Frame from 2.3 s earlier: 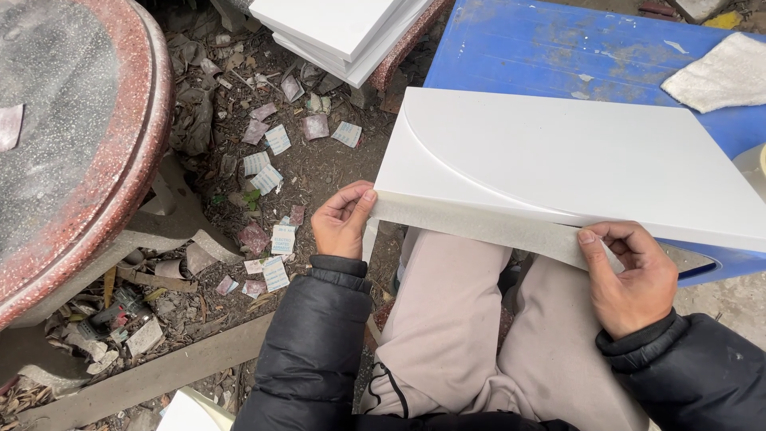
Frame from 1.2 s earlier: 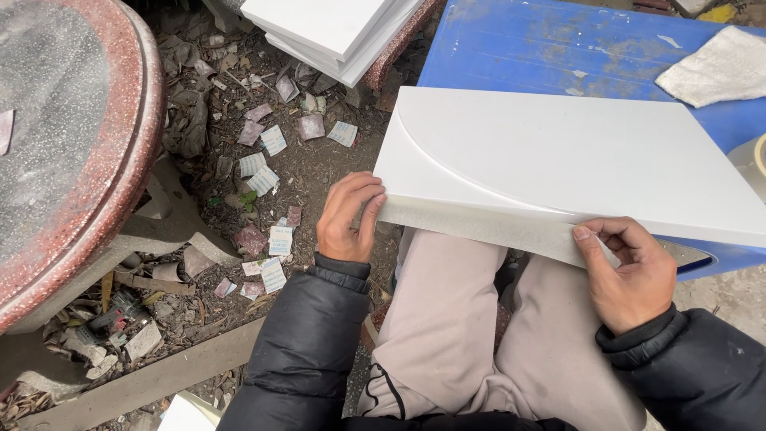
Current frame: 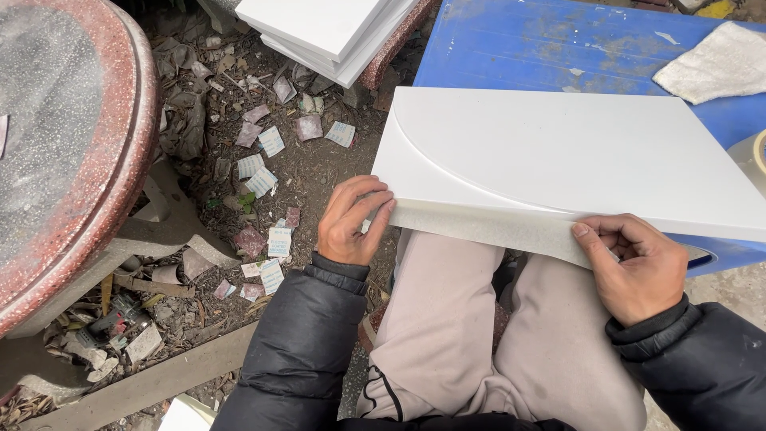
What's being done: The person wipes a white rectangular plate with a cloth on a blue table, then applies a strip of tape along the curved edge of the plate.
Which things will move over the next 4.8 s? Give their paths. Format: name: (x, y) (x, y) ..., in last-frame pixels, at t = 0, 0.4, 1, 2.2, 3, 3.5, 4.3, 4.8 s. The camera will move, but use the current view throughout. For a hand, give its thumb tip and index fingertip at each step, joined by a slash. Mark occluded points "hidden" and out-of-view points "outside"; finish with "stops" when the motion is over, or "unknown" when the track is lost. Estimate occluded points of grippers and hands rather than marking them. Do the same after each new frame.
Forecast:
strip of masking tape: (479, 224) (480, 225) (480, 225) (482, 246) (480, 232) stops
right hand: (580, 225)/(583, 225) (580, 226)/(583, 224) (583, 226)/(586, 226) (589, 262)/(597, 261) (585, 242)/(589, 239) (585, 242)/(588, 235) stops

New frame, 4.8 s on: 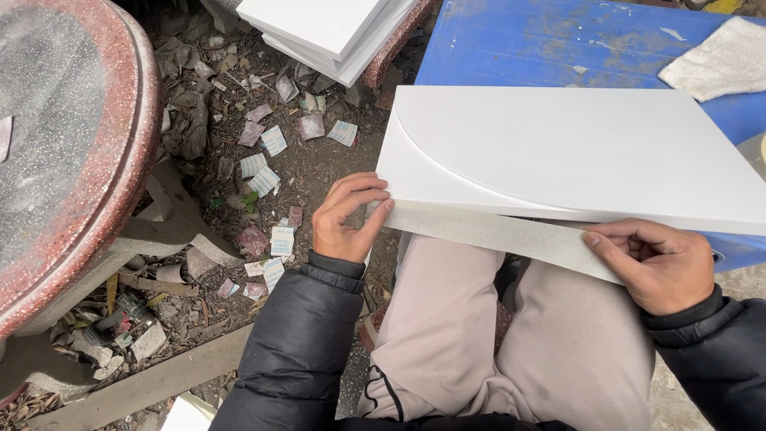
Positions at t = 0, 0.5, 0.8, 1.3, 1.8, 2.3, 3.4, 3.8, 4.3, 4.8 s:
left hand: (389, 199)/(389, 196) (395, 200)/(395, 199) (403, 201)/(403, 201) (409, 203)/(409, 202) (413, 203)/(413, 203) (421, 202)/(421, 203) (421, 206)/(417, 199) (423, 205)/(420, 199) (423, 204)/(422, 200) (432, 205)/(431, 204)
right hand: (591, 239)/(594, 232) (591, 240)/(594, 233) (591, 239)/(594, 233) (591, 240)/(594, 233) (591, 240)/(594, 233) (592, 238)/(595, 232) (596, 244)/(600, 242) (600, 232)/(605, 227) (600, 229)/(605, 225) (602, 226)/(605, 221)

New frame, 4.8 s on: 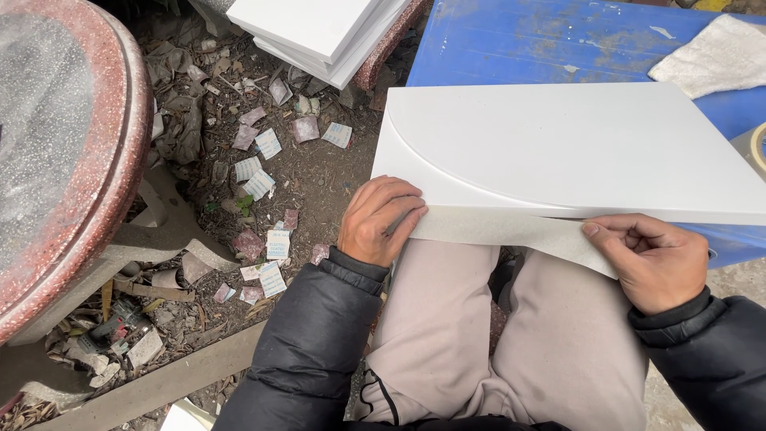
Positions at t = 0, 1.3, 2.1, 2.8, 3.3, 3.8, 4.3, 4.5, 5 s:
left hand: (422, 206)/(421, 205) (433, 205)/(431, 205) (446, 208)/(442, 204) (442, 204)/(441, 203) (444, 205)/(442, 204) (450, 204)/(449, 203) (461, 203)/(461, 203) (466, 203)/(463, 201) (474, 206)/(471, 201)

